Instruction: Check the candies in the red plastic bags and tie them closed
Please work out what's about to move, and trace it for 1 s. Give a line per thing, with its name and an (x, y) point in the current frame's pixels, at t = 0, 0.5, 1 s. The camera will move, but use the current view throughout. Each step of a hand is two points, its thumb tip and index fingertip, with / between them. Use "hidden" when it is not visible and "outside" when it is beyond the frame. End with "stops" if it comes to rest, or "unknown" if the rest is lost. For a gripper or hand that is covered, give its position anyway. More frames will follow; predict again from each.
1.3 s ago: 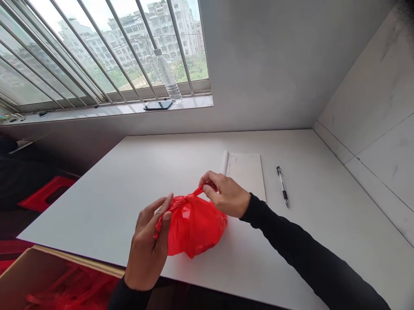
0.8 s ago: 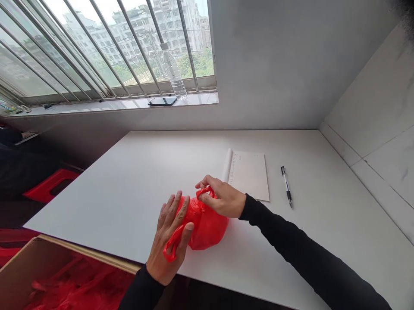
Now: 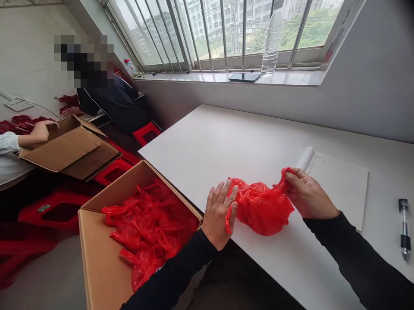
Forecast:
knotted red plastic bag of candies: (263, 208) (271, 217) (121, 197)
left hand: (234, 205)/(239, 186) (251, 218)/(253, 212) (104, 205)/(100, 203)
right hand: (285, 171)/(286, 174) (292, 186)/(287, 180) (279, 189)/(273, 185)

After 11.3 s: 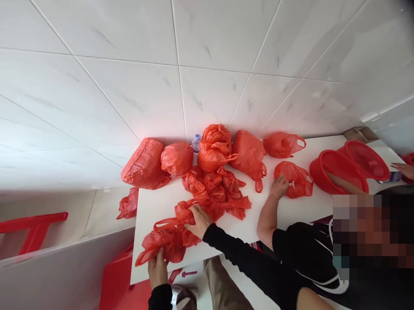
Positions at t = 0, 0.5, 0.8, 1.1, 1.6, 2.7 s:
bunch of red plastic bags: (194, 215) (199, 215) (195, 219) (201, 214) (195, 214) (207, 213)
left hand: (162, 241)/(162, 241) (180, 230)/(156, 225) (171, 250)/(161, 237) (202, 228)/(187, 225) (178, 230)/(162, 218) (208, 214)/(200, 207)
right hand: (185, 229)/(186, 213) (199, 191)/(200, 180) (209, 185)/(208, 184) (219, 206)/(222, 192) (211, 211)/(210, 201) (215, 197)/(217, 193)

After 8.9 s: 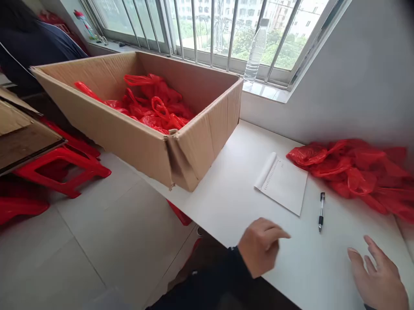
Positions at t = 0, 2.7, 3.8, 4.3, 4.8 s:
open cardboard box: (148, 116) hidden hidden (163, 224) hidden

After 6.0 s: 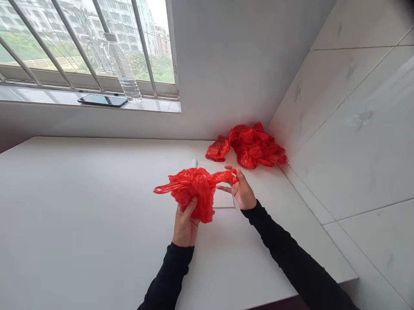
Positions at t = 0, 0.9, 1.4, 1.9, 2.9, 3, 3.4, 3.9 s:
red plastic bag of candies: (195, 191) (195, 193) (195, 198) (195, 196) (211, 216) (209, 218) (200, 204) (203, 202)
left hand: (198, 197)/(195, 188) (196, 198)/(189, 188) (184, 194)/(183, 186) (187, 195)/(181, 186) (204, 206)/(198, 200) (205, 205)/(200, 203) (184, 195)/(188, 195) (193, 200)/(191, 194)
right hand: (238, 170)/(226, 170) (213, 184)/(218, 188) (209, 187)/(210, 185) (219, 186)/(220, 186) (203, 197)/(199, 188) (200, 194)/(203, 194) (224, 165)/(220, 167) (213, 206)/(213, 199)

